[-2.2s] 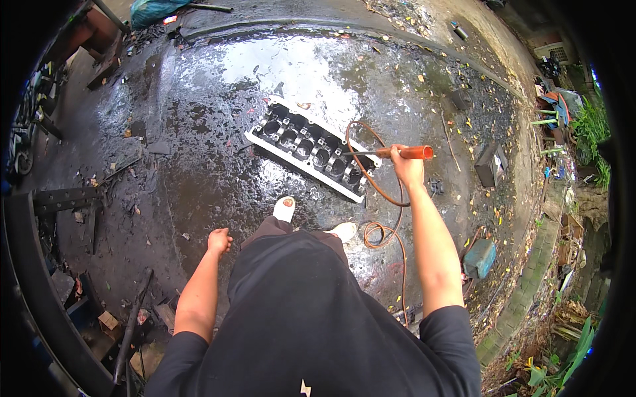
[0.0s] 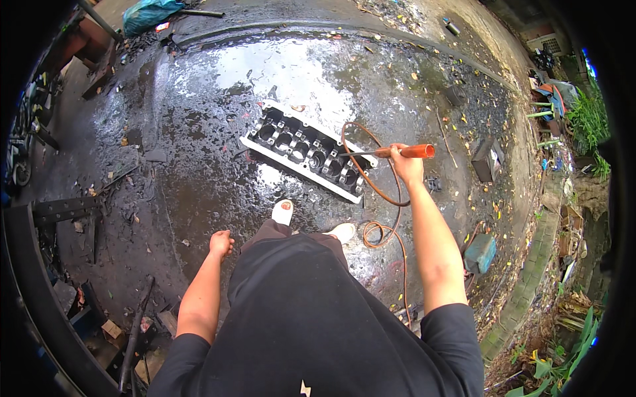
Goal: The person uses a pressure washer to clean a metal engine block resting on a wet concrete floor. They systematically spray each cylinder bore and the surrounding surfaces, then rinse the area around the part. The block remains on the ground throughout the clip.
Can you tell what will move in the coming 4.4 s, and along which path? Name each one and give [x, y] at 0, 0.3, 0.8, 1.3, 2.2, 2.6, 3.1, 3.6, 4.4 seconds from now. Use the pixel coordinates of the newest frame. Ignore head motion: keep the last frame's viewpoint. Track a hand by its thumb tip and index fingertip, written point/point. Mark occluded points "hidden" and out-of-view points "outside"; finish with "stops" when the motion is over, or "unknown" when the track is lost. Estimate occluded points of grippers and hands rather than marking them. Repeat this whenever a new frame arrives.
orange-handled pressure washer wand: [388, 152] [387, 151] [387, 151] [387, 151] [384, 151] [392, 158] [433, 167] [418, 172] [413, 167]
left hand: [228, 230]/[230, 233] [229, 230]/[231, 232] [230, 229]/[231, 232] [229, 228]/[231, 231] [230, 236]/[233, 238] [245, 255]/[248, 257] [271, 287]/[273, 286] [260, 279]/[262, 278] [262, 280]/[264, 280]
right hand: [393, 148]/[394, 146] [393, 148]/[394, 146] [393, 148]/[394, 146] [393, 147]/[394, 145] [391, 146]/[391, 145] [398, 154]/[397, 152] [442, 163]/[440, 159] [424, 169]/[422, 166] [417, 164]/[415, 164]

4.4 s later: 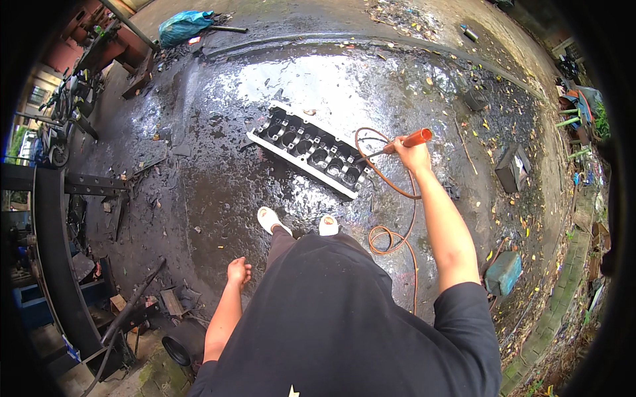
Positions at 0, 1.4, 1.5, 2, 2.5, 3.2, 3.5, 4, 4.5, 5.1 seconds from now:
orange-handled pressure washer wand: [393, 147] [391, 151] [391, 152] [405, 166] [406, 168] [400, 158] [400, 158] [388, 143] stops
right hand: [396, 143]/[395, 144] [396, 147]/[395, 149] [394, 149]/[395, 148] [414, 163]/[415, 161] [415, 165]/[415, 163] [407, 154]/[404, 155] [406, 155]/[405, 154] [391, 140]/[392, 143] stops

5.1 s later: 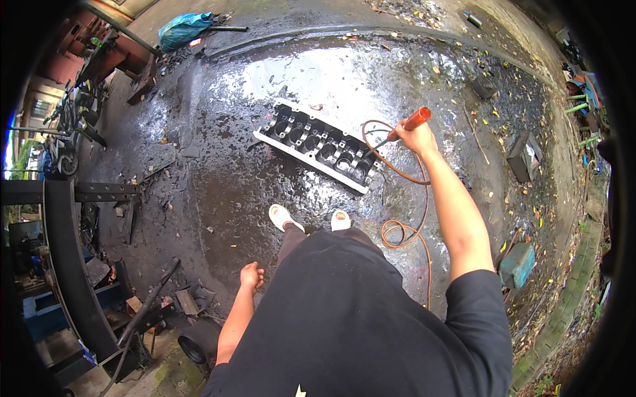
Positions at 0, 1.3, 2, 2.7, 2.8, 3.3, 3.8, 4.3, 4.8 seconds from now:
orange-handled pressure washer wand: [396, 134] [407, 154] [402, 158] [405, 167] [409, 168] [424, 180] [424, 179] [426, 168] [425, 166]
right hand: [398, 131]/[397, 134] [415, 150]/[417, 148] [410, 155]/[412, 152] [414, 161]/[415, 158] [418, 163]/[419, 159] [433, 174]/[434, 170] [434, 173]/[435, 170] [436, 162]/[437, 158] [434, 161]/[435, 157]

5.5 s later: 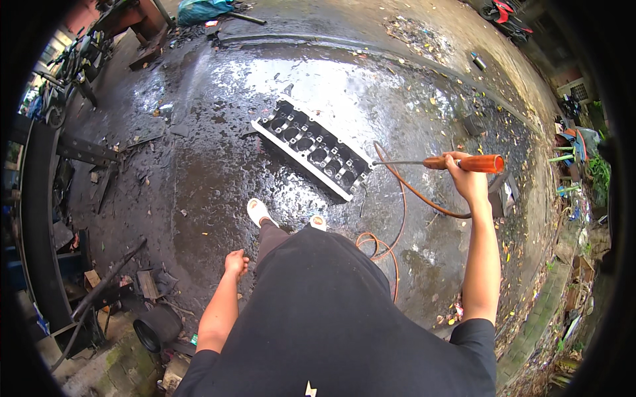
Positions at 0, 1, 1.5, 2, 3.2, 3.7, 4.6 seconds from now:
orange-handled pressure washer wand: [437, 163] [418, 159] [415, 160] [407, 152] [395, 154] [390, 160] [388, 157]
right hand: [447, 159]/[449, 156] [428, 155]/[429, 152] [426, 156]/[426, 153] [420, 148]/[420, 144] [408, 148]/[408, 146] [403, 155]/[402, 153] [404, 153]/[401, 147]

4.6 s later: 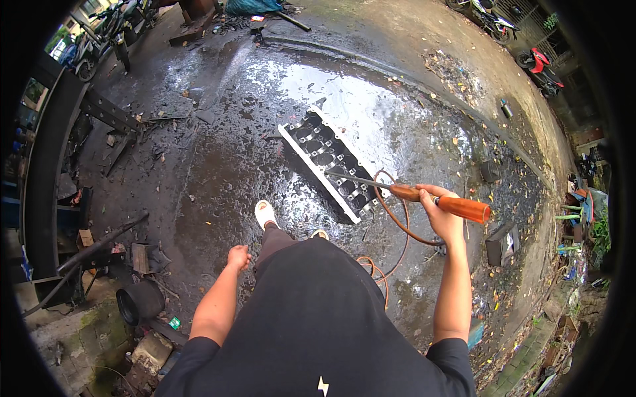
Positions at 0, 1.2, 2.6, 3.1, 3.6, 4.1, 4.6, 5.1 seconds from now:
orange-handled pressure washer wand: [407, 193] [399, 187] [329, 244] [268, 287] [291, 328] [282, 323] [240, 288] [215, 266]
left hand: [246, 246]/[248, 248] [247, 247]/[249, 249] [327, 213]/[333, 224] [274, 260]/[279, 264] [251, 302]/[255, 302] [184, 305]/[187, 306] [157, 281]/[160, 282] [149, 283]/[153, 283]
right hand: [422, 192]/[421, 186] [412, 189]/[411, 182] [322, 282]/[340, 255] [256, 308]/[269, 296] [281, 336]/[291, 330] [274, 326]/[276, 325] [230, 293]/[239, 292] [206, 269]/[214, 271]

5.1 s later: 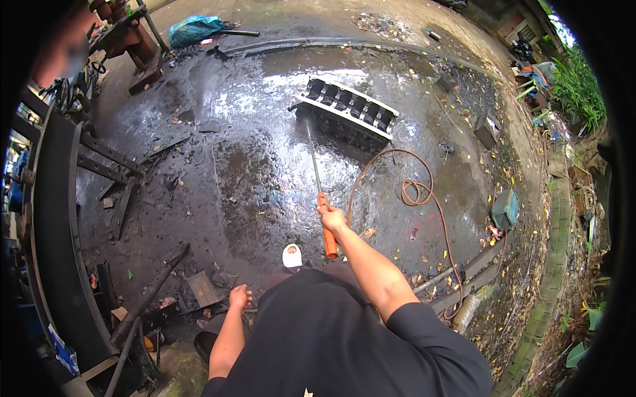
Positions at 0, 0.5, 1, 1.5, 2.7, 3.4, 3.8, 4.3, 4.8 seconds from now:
left hand: [243, 286]/[246, 286] [230, 293]/[234, 295] stops

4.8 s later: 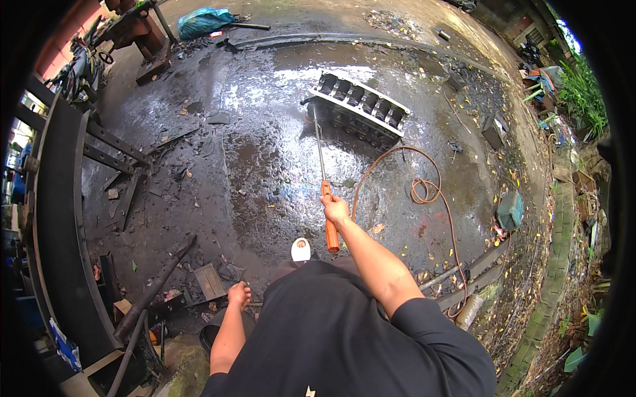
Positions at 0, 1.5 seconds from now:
right hand: [320, 198]/[325, 200] [333, 188]/[332, 194]

